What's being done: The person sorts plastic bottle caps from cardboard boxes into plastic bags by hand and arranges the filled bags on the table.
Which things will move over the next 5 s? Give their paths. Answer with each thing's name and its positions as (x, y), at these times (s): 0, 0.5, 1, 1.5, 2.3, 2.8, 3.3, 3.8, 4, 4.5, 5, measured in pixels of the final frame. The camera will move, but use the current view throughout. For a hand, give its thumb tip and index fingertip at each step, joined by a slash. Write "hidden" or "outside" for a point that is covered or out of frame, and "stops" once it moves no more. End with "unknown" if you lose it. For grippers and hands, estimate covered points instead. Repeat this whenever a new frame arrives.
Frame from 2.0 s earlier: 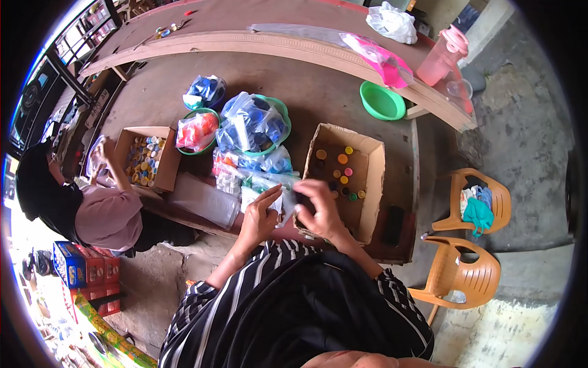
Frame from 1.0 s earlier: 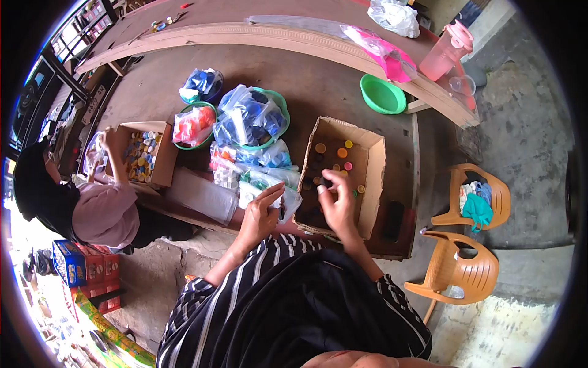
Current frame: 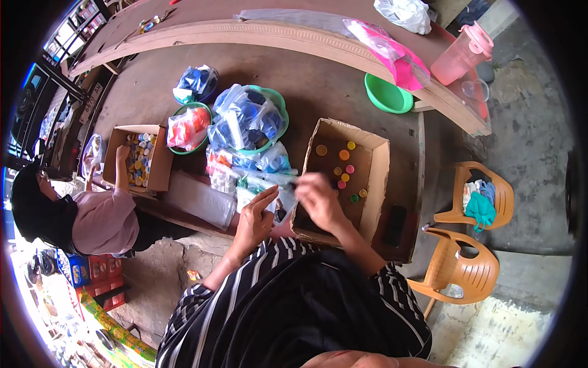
clear plastic bag of mixed caps: (282, 205) (278, 208) (286, 208) (278, 213) (274, 220) (279, 217) (283, 212) (280, 215) (282, 210) (284, 205) (290, 203)
yellow bottle cap: (317, 185) (317, 185) (317, 185) (317, 185) hidden hidden (326, 176) (287, 215) (280, 213) (283, 209) (289, 212)
orange bottle cap: (344, 155) (344, 155) (344, 155) (344, 155) (344, 155) (344, 155) (344, 155) (344, 155) (344, 155) (345, 155) (290, 207)
left hand: (266, 214)/(276, 194) (263, 216)/(273, 196) (271, 216)/(281, 196) (263, 223)/(272, 203) (259, 232)/(268, 211) (264, 228)/(273, 207) (266, 224)/(276, 204) (268, 221)/(278, 200) (266, 220)/(276, 199) (268, 215)/(278, 194) (275, 208)/(286, 188)
right hand: (299, 195)/(300, 192) (324, 172)/(318, 163) (297, 210)/(296, 194) (314, 216)/(313, 214) (319, 181)/(322, 179) (314, 192)/(312, 183) (325, 184)/(328, 180) (288, 219)/(281, 203) (306, 182)/(308, 167) (344, 156)/(345, 148) (313, 185)/(316, 174)

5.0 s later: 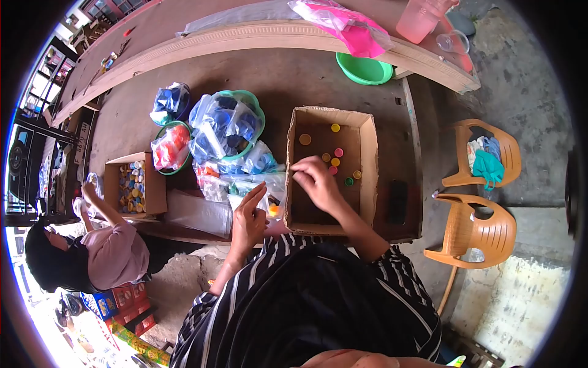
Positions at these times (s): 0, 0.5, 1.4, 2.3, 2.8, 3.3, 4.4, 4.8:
clear plastic bag of mixed caps: (273, 203) (266, 212) (261, 237) (270, 206) (230, 212) (216, 228) (209, 250) (240, 252)
left hand: (259, 212)/(266, 189) (250, 223)/(256, 199) (255, 245)/(231, 200) (251, 237)/(257, 220) (229, 236)/(237, 225) (215, 239)/(218, 229) (211, 265)/(209, 241) (232, 246)/(229, 241)
right hand: (294, 180)/(295, 169) (309, 184)/(310, 180) (275, 233)/(275, 234) (274, 215)/(282, 192) (219, 234)/(222, 216) (208, 235)/(215, 209) (217, 252)/(215, 245) (240, 245)/(238, 235)

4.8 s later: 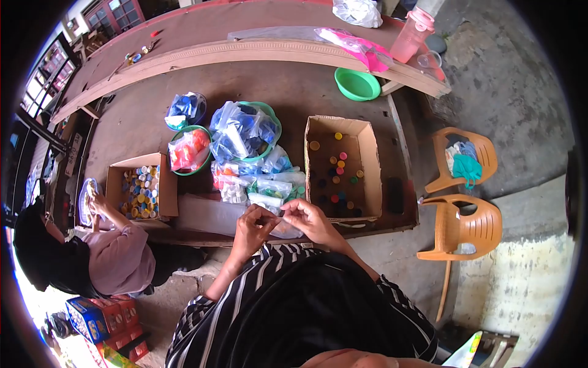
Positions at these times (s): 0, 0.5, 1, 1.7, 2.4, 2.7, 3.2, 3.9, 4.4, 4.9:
clear plastic bag of mixed caps: (285, 226) (288, 226) (284, 219) (268, 211) (231, 214) (236, 213) (237, 212) (252, 206) (273, 229) (266, 242)
golden-brown bottle cap: (314, 145) (314, 145) (318, 152) (267, 205) hidden hidden hidden hidden hidden hidden
left hand: (276, 221)/(273, 217) (276, 221)/(273, 217) (268, 216)/(273, 211) (264, 209)/(274, 191) (237, 233)/(240, 197) (240, 233)/(245, 218) (244, 233)/(242, 228) (246, 228)/(252, 228) (259, 220)/(265, 217) (250, 249)/(255, 244)
right hand: (285, 218)/(283, 210) (321, 158)/(314, 149) (321, 158)/(319, 149) (276, 210)/(272, 198) (234, 225)/(234, 219) (226, 217)/(222, 213) (234, 210)/(222, 198) (261, 209)/(273, 181) (278, 228)/(276, 220) (269, 260)/(269, 248)

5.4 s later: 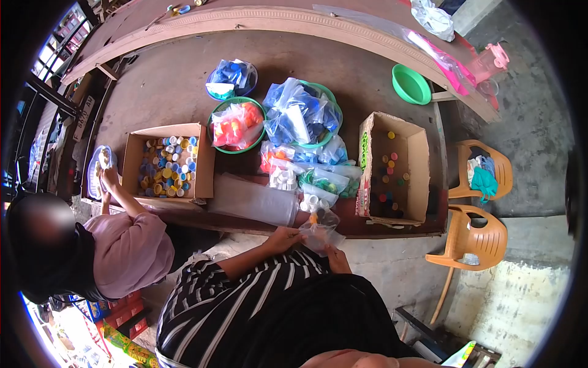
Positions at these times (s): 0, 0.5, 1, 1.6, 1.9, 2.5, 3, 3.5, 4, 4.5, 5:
clear plastic bag of mixed caps: (319, 231) (315, 233) (317, 235) (319, 236) (316, 232) (318, 229) (314, 228) (296, 207) (287, 222) stops
left hand: (304, 239)/(303, 238) (299, 236)/(297, 242) (303, 238)/(300, 242) (301, 236)/(297, 241) (299, 233)/(295, 232) (299, 244)/(302, 238) (302, 226)/(301, 225) (283, 203)/(279, 204) (273, 223)/(269, 225) (276, 230)/(268, 222) (274, 233)/(273, 229)
right hand: (326, 246)/(320, 249) (324, 246)/(323, 247) (321, 240)/(336, 225) (335, 227)/(341, 223) (314, 257)/(311, 241) (321, 250)/(314, 239) (324, 233)/(322, 233) (312, 208)/(311, 204) (300, 226)/(301, 224) (297, 233)/(300, 224) (297, 235)/(298, 229)

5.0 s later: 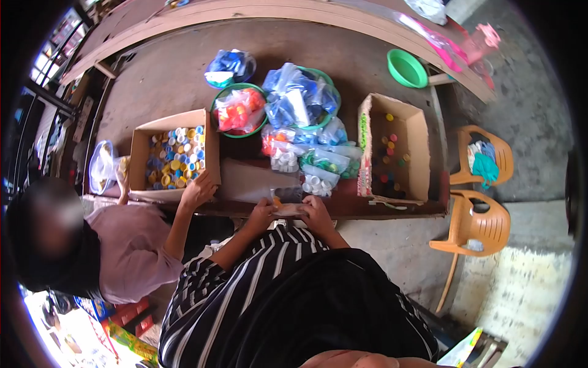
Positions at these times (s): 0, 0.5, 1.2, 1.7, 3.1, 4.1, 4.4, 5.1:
clear plastic bag of mixed caps: (288, 202) (300, 207) (334, 207) (337, 209) (342, 179) stops
empty clear plastic bag: hidden hidden hidden hidden hidden (267, 185) (266, 187) (346, 205)
left hand: (277, 215)/(276, 211) (290, 203)/(287, 200) (328, 212)/(324, 209) (343, 222)/(348, 204) (352, 181)/(353, 170) (289, 193)/(283, 184) (284, 187)/(280, 185) (339, 187)/(339, 188)
right hand: (300, 216)/(301, 209) (313, 205)/(316, 201) (350, 215)/(349, 212) (344, 207)/(346, 204) (396, 210)/(394, 207) (400, 206)/(398, 204) (396, 213)/(396, 210) (361, 225)/(364, 213)

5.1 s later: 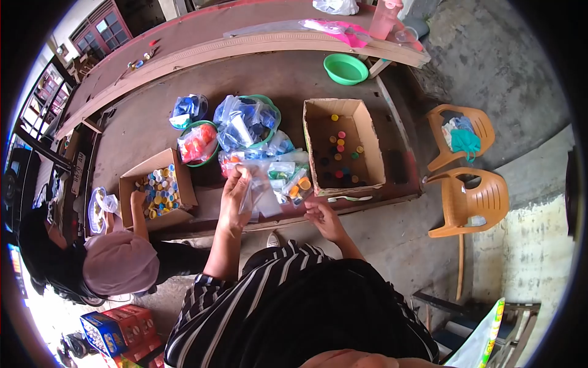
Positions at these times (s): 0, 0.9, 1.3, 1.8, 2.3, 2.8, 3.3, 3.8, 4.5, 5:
empty clear plastic bag: (257, 189) (348, 245) (343, 236) (330, 212) (341, 202) (368, 217) (373, 235) (354, 244) (338, 242) (321, 203)
left hand: (245, 174)/(247, 175) (309, 231)/(314, 224) (305, 230)/(308, 226) (289, 198)/(286, 203) (340, 197)/(339, 206) (368, 219)/(364, 221) (366, 234)/(364, 230) (344, 233)/(346, 238) (292, 222)/(293, 218) (177, 180)/(175, 180)
right hand: (307, 216)/(308, 204) (392, 237)/(391, 234) (385, 227)/(385, 226) (372, 210)/(373, 203) (340, 212)/(347, 208) (371, 224)/(371, 223) (371, 235)/(376, 231) (362, 245)/(363, 240) (348, 229)/(345, 230) (327, 187)/(325, 189)

